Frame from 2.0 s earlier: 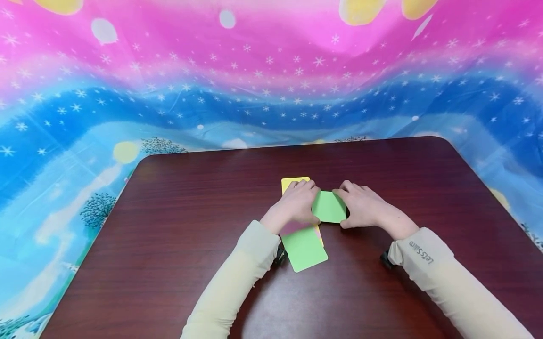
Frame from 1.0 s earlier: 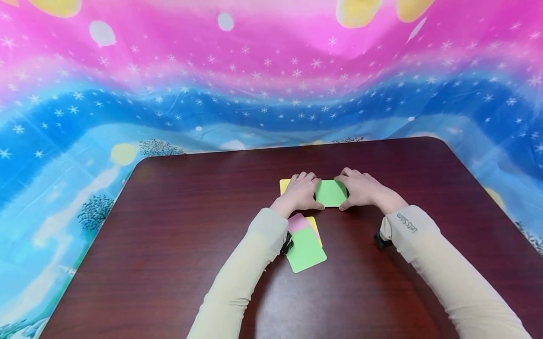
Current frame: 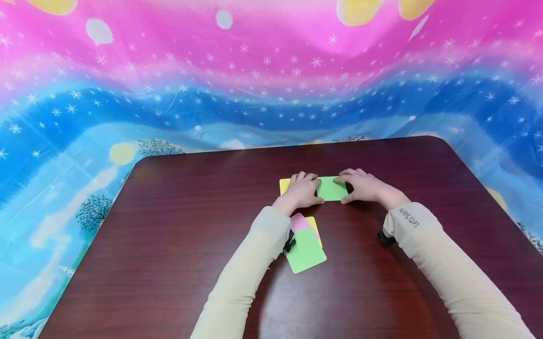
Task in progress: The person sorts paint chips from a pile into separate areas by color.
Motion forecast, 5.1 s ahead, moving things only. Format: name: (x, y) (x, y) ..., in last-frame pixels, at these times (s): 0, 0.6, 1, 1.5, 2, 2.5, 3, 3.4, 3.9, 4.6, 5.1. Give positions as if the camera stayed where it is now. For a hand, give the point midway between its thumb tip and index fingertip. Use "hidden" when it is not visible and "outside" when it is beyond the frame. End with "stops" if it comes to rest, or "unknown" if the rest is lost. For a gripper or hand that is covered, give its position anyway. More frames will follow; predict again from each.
left hand: (326, 191) (317, 192) (312, 198) (303, 202) (303, 211) (302, 222) (298, 236) (297, 247) (301, 258) stops
right hand: (340, 191) (336, 193) (333, 201) (328, 212) (324, 227) (319, 243) (316, 248) stops

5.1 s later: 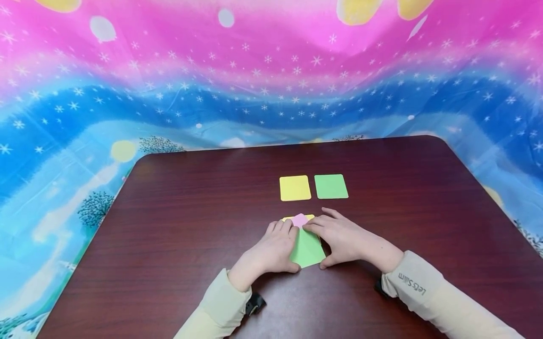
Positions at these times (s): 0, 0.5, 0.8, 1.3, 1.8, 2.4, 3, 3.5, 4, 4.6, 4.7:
green paint chip: (305, 248) (307, 247) (307, 243) (312, 233) (317, 220) (319, 212) (325, 202) (328, 195) (331, 189) stops
left hand: (300, 253) (301, 253) (302, 247) (307, 234) (308, 223) (311, 215) (317, 204) (321, 195) (326, 190) stops
right hand: (315, 248) (317, 249) (318, 244) (324, 233) (328, 221) (330, 212) (335, 203) (339, 196) (341, 189) stops

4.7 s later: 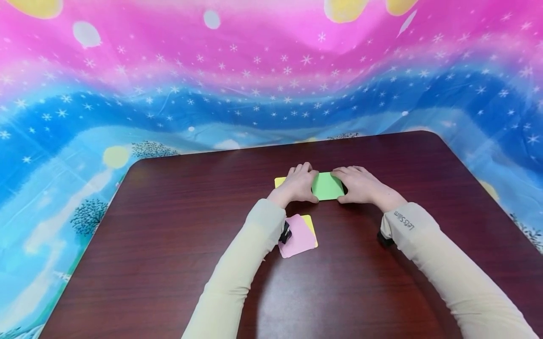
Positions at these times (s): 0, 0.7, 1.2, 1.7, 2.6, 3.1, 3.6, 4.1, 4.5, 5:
left hand: (322, 187) (322, 187) (322, 188) (322, 190) (311, 199) (303, 206) (293, 217) (284, 232) (285, 240) (286, 242)
right hand: (337, 186) (337, 185) (337, 188) (337, 188) (332, 197) (322, 209) (310, 221) (302, 235) stops

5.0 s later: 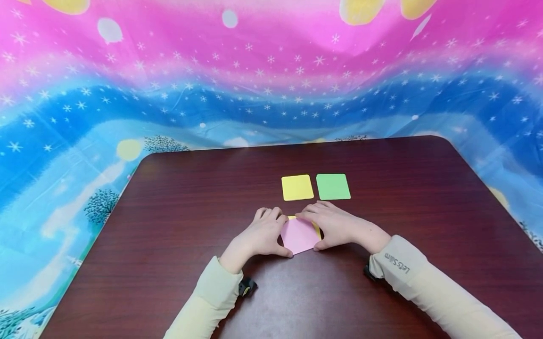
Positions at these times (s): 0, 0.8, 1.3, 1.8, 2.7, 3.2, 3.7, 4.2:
pink paint chip: (300, 234) (299, 233) (298, 231) (293, 223) (281, 210) (275, 202) (270, 195) (267, 189)
left hand: (292, 240) (292, 235) (291, 231) (285, 223) (275, 211) (268, 202) (264, 195) (261, 190)
right hand: (308, 234) (307, 233) (306, 232) (301, 224) (293, 211) (287, 203) (282, 196) (278, 192)

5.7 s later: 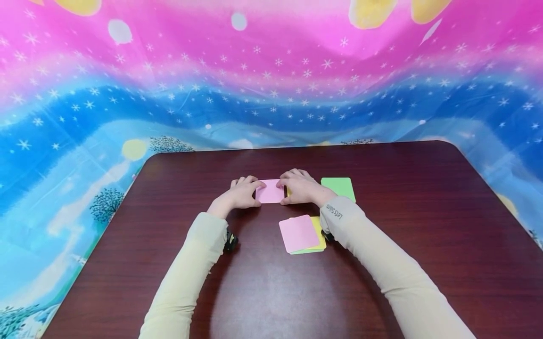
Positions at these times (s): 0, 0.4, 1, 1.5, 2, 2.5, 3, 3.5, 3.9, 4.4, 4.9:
pink paint chip: (300, 234) (300, 234) (300, 234) (300, 234) (300, 234) (300, 234) (301, 234) (300, 234) (299, 234) (296, 227) (287, 218)
left hand: (266, 194) (266, 193) (276, 201) (285, 210) (290, 220) (295, 230) (294, 238) (292, 239) (291, 238) (288, 229) (283, 219)
right hand: (281, 195) (284, 196) (293, 203) (300, 210) (309, 223) (310, 233) (310, 234) (310, 234) (309, 234) (306, 228) (298, 218)

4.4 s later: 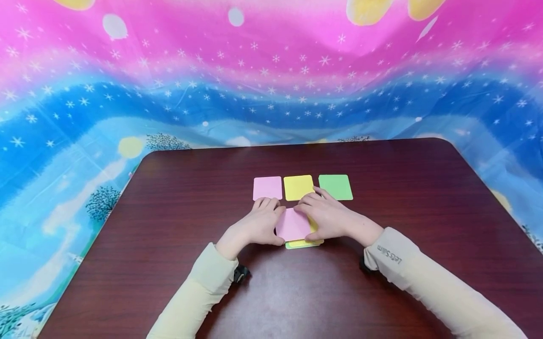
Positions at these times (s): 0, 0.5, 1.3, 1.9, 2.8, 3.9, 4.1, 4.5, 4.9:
pink paint chip: (294, 224) (285, 215) (277, 203) (272, 195) (270, 189) stops
left hand: (286, 226) (281, 216) (273, 203) (269, 197) (266, 190) (267, 190) (266, 190) (270, 192) (277, 198)
right hand: (303, 224) (296, 215) (287, 204) (283, 198) (278, 191) unknown

